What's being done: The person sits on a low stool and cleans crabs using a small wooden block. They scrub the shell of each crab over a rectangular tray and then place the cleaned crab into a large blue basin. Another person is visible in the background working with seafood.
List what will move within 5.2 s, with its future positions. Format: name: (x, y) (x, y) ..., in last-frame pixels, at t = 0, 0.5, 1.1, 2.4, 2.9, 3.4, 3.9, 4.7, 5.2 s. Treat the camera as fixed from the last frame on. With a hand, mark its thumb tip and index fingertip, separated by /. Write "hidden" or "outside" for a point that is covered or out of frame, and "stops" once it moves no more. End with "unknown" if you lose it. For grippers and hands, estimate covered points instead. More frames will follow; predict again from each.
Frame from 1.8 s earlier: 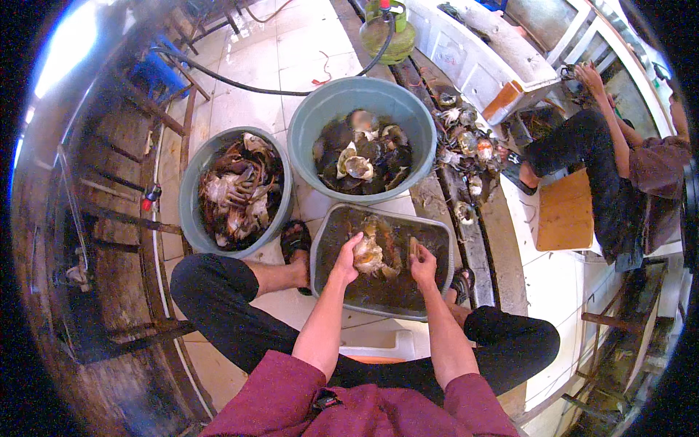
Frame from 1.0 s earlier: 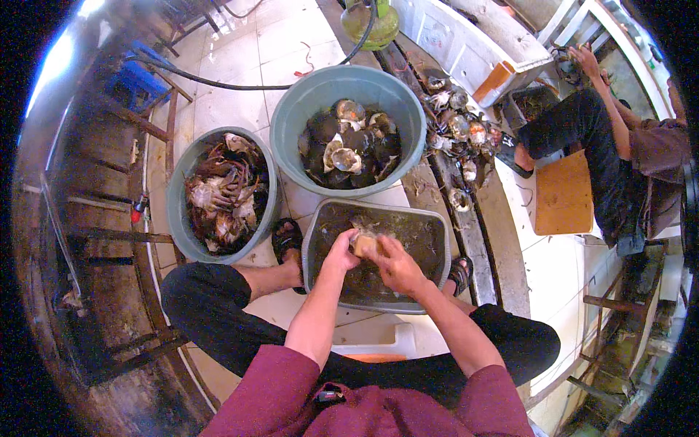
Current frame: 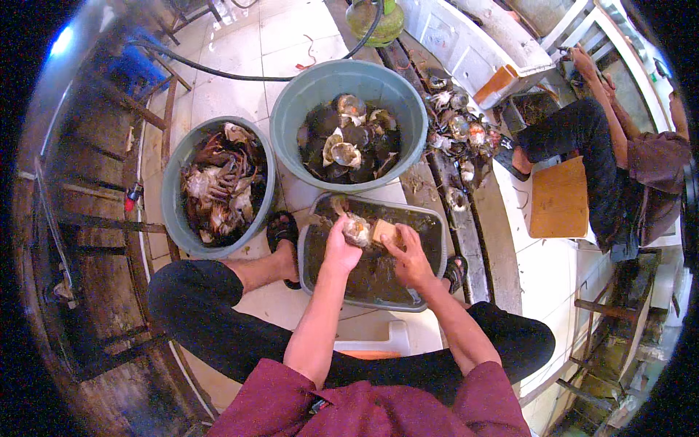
crab with top shell removed: (356, 229) (355, 222) (351, 229) (356, 230) (360, 233) (357, 231) (354, 256) (364, 246) (366, 244)
small wooden scrubbing block: (386, 233) (367, 237) (387, 221) (387, 225) (385, 235) (378, 231) (390, 252) (372, 230) (384, 222)
left hand: (343, 211)/(354, 212) (339, 213)/(350, 212) (337, 209)/(348, 211) (336, 216)/(348, 212) (345, 215)/(355, 212) (340, 218)/(349, 216) (338, 241)/(349, 240) (348, 230)/(357, 246) (345, 226)/(355, 244)
right hand: (395, 254)/(376, 237) (388, 260)/(361, 244) (400, 245)/(385, 224) (386, 247)/(383, 224) (386, 254)/(384, 232) (380, 256)/(381, 232) (395, 261)/(394, 247) (388, 257)/(376, 238) (395, 248)/(383, 227)

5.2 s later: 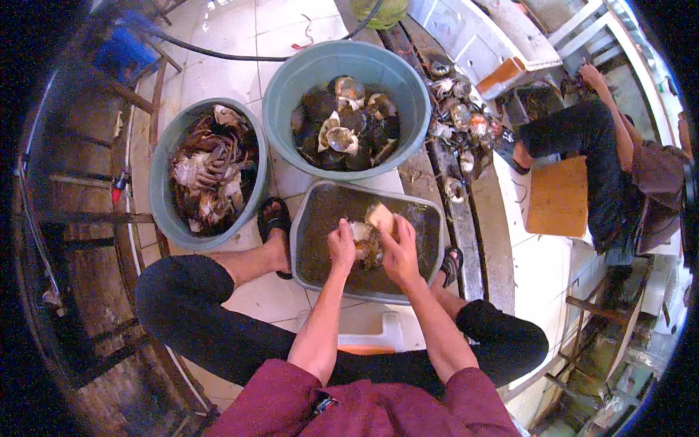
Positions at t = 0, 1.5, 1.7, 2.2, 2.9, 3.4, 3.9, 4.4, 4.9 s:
crab with top shell removed: (362, 239) (358, 236) (357, 234) (355, 229) (362, 230) (354, 233) (354, 249) (364, 250) (363, 256)
small wooden scrubbing block: (381, 219) (376, 215) (388, 202) (386, 195) (375, 195) (395, 202) (377, 229) (360, 230) (365, 235)
left hand: (340, 221)/(350, 238) (343, 209)/(345, 232) (342, 208)/(346, 231) (340, 207)/(341, 229) (346, 206)/(348, 227) (338, 209)/(341, 229) (330, 228)/(352, 233) (376, 264)/(373, 246) (375, 271)/(376, 253)
right hand: (391, 245)/(380, 223) (391, 238)/(377, 222) (392, 232)/(379, 213) (391, 221)/(388, 201) (390, 214)/(388, 192) (398, 224)/(396, 205) (383, 244)/(377, 230) (386, 249)/(363, 236) (392, 256)/(368, 241)

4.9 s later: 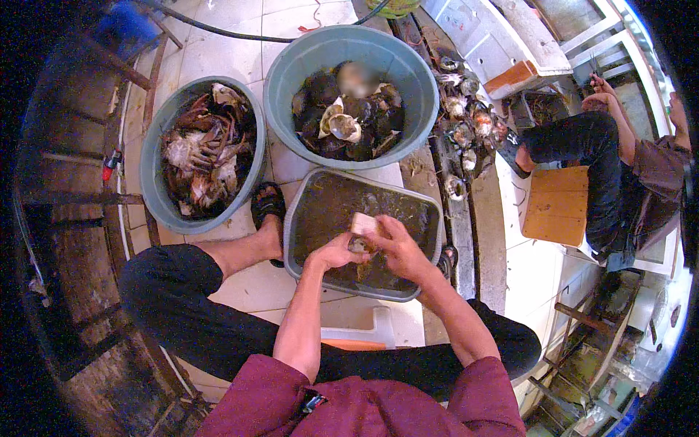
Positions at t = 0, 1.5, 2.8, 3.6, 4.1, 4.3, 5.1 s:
crab with top shell removed: (359, 246) (359, 242) (361, 237) (362, 241) (347, 243) (352, 239) (340, 225)
small wooden scrubbing block: (365, 225) (369, 223) (374, 221) (377, 221) (397, 221) (378, 224) (406, 236)
left hand: (371, 262)/(373, 244) (367, 257)/(370, 237) (367, 254)/(369, 228) (369, 256)/(371, 237) (341, 230)/(352, 232) (343, 223)/(354, 228) (333, 219)/(348, 220)
right hand: (390, 249)/(367, 232) (388, 247)/(370, 228) (396, 250)/(371, 228) (403, 246)/(380, 226) (395, 236)/(390, 217) (389, 239)/(385, 223) (410, 244)/(410, 229)

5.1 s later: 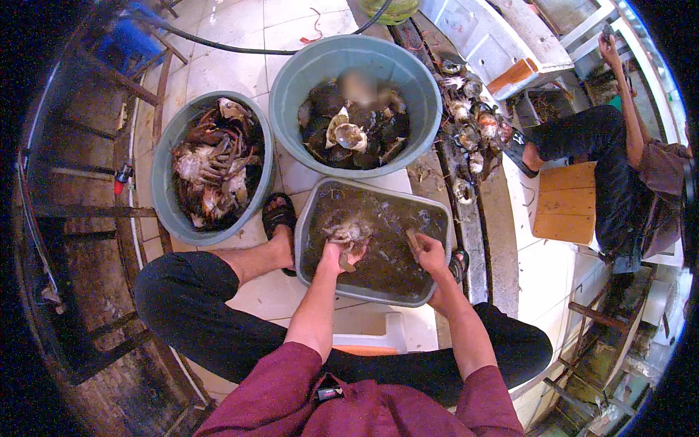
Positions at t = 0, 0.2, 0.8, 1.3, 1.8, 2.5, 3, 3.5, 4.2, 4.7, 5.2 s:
crab with top shell removed: (348, 234) (344, 229) (350, 228) (356, 226) (361, 216) (362, 225) (359, 230) (352, 229) (362, 221) stops
small wooden scrubbing block: (414, 241) (415, 239) (402, 238) (409, 221) (356, 237) (359, 234) (373, 223) (384, 246) (404, 257) stops
left hand: (342, 228)/(356, 228) (326, 228)/(344, 226) (341, 215)/(350, 213) (337, 216)/(351, 212) (344, 208)/(371, 215) (344, 206)/(368, 212) (344, 207)/(367, 212) (335, 204)/(360, 210) (346, 202)/(367, 206) (334, 204)/(359, 204) (340, 204)/(361, 208)
right hand: (418, 249)/(417, 234) (417, 249)/(415, 232) (406, 250)/(407, 234) (412, 241)/(410, 221) (391, 258)/(364, 241) (392, 258)/(367, 242) (397, 256)/(374, 237) (398, 257)/(388, 239) (368, 244)/(365, 237) (362, 252)/(364, 248) (359, 256)/(364, 252)

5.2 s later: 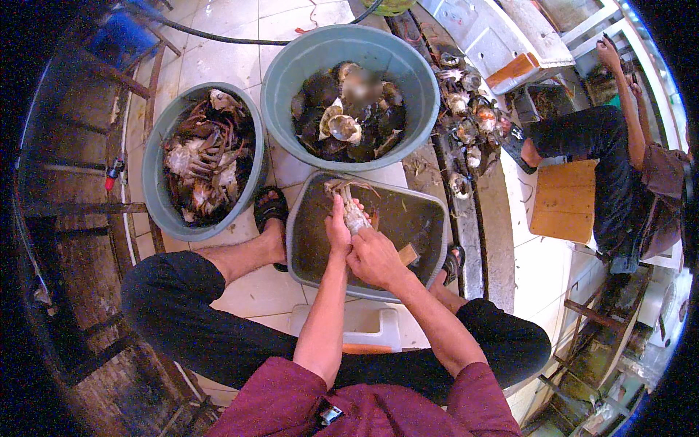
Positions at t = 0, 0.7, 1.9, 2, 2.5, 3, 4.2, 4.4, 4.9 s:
crab with top shell removed: (354, 214) (342, 220) (352, 236) (352, 225) (353, 218) (354, 228) (358, 232) (357, 232) (360, 222)
small wooden scrubbing block: (407, 255) (407, 255) (357, 229) (340, 236) (344, 236) (360, 233) (363, 222) (358, 220) (360, 206)
left hand: (334, 196)/(356, 201) (319, 193)/(346, 202) (340, 215)/(361, 220) (336, 210)/(360, 215) (337, 202)/(359, 203) (339, 204)/(360, 205) (344, 205)/(366, 208) (346, 203)/(369, 206) (349, 198)/(370, 202)
right hand: (353, 251)/(358, 248) (394, 226)/(395, 216) (361, 247)/(360, 218) (359, 247)/(356, 220) (375, 251)/(356, 231) (382, 249)/(363, 229) (384, 245)/(364, 227) (378, 248)/(357, 230) (380, 238)/(362, 220)

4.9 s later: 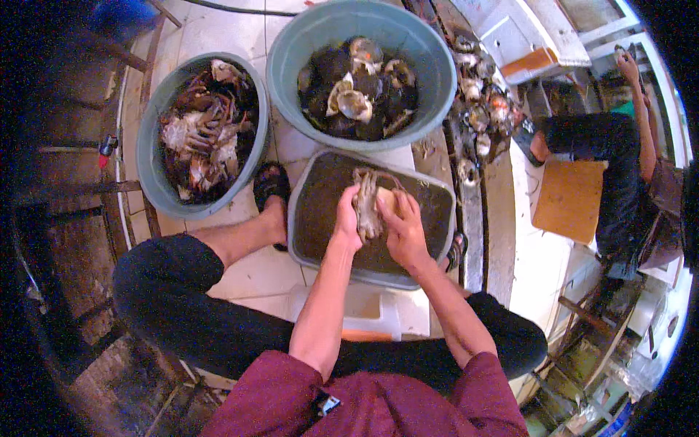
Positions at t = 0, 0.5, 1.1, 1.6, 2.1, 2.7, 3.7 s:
crab with top shell removed: (367, 210) (368, 215) (368, 212) (366, 210) (361, 197) (355, 188) (356, 192)
small wooden scrubbing block: (386, 202) (386, 206) (377, 228) (365, 234) (382, 210) (373, 204) (372, 202)
left hand: (357, 184)/(378, 189) (355, 194)/(378, 198) (357, 193)/(382, 197) (350, 192)/(375, 193) (339, 180)/(362, 171) (340, 187)/(360, 172) (350, 189)/(360, 189)
right hand: (388, 228)/(371, 208) (386, 234)/(371, 216) (389, 245)/(370, 229) (380, 253)/(359, 236) (395, 234)/(378, 210) (381, 217)/(378, 191) (375, 209)/(380, 192)

